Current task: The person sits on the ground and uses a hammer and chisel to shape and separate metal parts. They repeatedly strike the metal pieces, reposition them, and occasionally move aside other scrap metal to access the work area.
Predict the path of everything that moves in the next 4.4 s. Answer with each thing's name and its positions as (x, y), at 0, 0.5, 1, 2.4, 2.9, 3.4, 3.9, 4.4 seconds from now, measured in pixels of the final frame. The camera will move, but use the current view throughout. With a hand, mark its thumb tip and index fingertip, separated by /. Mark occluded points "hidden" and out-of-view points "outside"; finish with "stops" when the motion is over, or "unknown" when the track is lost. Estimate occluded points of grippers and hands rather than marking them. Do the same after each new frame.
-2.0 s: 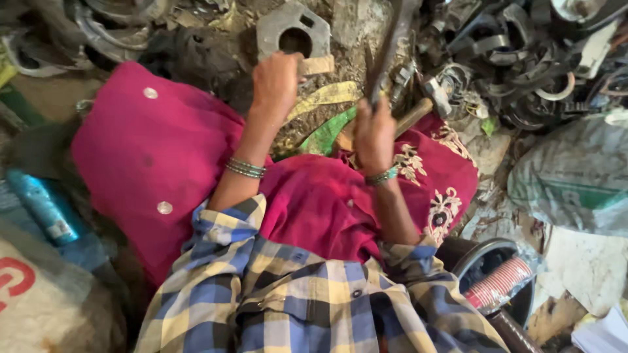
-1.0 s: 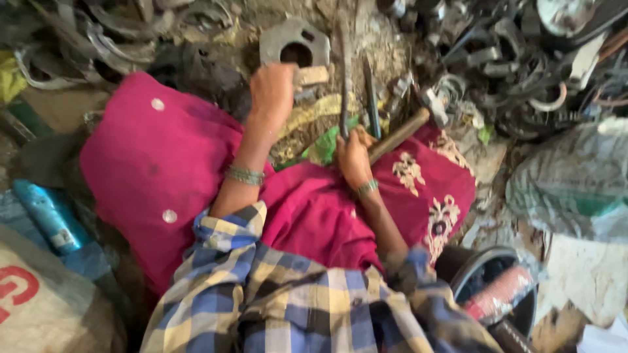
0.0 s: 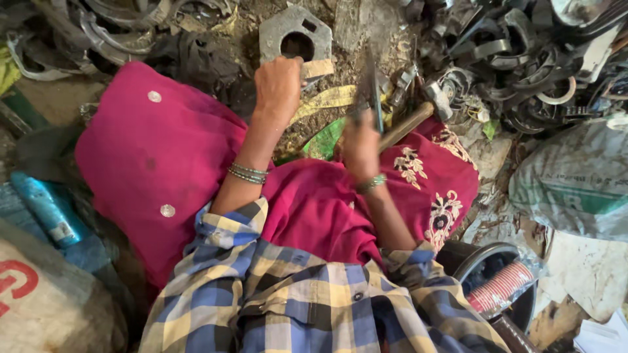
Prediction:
long bent flat iron bar: (369, 74) (447, 68) (486, 75) (367, 53) (344, 64) (331, 65) (370, 70) (506, 92)
right hand: (354, 119)/(357, 116) (365, 123)/(368, 116) (376, 128)/(377, 119) (353, 123)/(354, 122) (344, 122)/(345, 125) (346, 123)/(347, 126) (356, 116)/(358, 113) (389, 112)/(383, 109)

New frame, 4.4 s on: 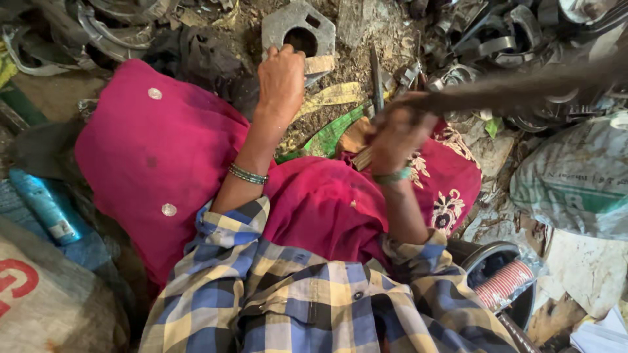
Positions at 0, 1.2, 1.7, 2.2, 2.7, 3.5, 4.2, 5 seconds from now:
long bent flat iron bar: (510, 90) (351, 56) (461, 64) (463, 58) (476, 58) (349, 49) (367, 57) (364, 43)
left hand: (293, 67)/(298, 63) (298, 66)/(301, 61) (296, 63)/(299, 61) (297, 68)/(299, 64) (291, 68)/(295, 65) (295, 69)/(295, 67) (287, 73)/(291, 71) (295, 54)/(299, 51)
right hand: (392, 110)/(386, 107) (355, 98)/(358, 97) (385, 102)/(377, 100) (386, 99)/(376, 103) (391, 107)/(382, 106) (353, 99)/(348, 103) (345, 107)/(349, 110) (347, 92)/(342, 102)

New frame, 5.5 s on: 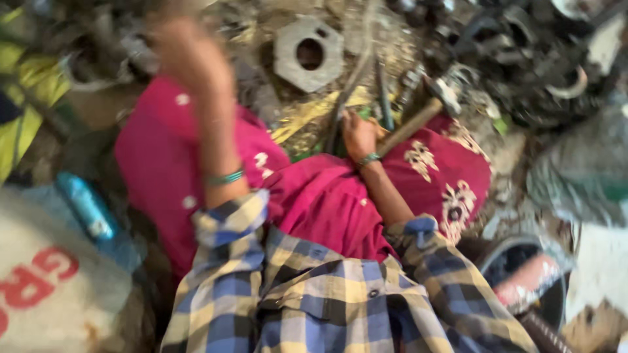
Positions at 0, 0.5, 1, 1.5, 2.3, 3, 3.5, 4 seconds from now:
long bent flat iron bar: (357, 74) (360, 87) stops
curved brake shoe with tan face: (172, 15) (205, 0) (192, 11) stops
dark grey curved brake shoe: hidden hidden hidden hidden (534, 80) (410, 90) (365, 86) (316, 73)
left hand: (202, 21)/(186, 17) (259, 53)/(238, 13) (290, 85)/(282, 53) (281, 101)/(274, 69) (284, 103)/(277, 73) (349, 115)/(344, 78) (333, 113)/(335, 87) (307, 98)/(308, 81)
right hand: (341, 108)/(345, 104) (335, 113)/(344, 108) (418, 79)/(428, 72) (508, 58)/(554, 62) (534, 52)/(568, 55) (424, 78)/(421, 66) (383, 98)/(383, 87) (406, 122)/(410, 120)

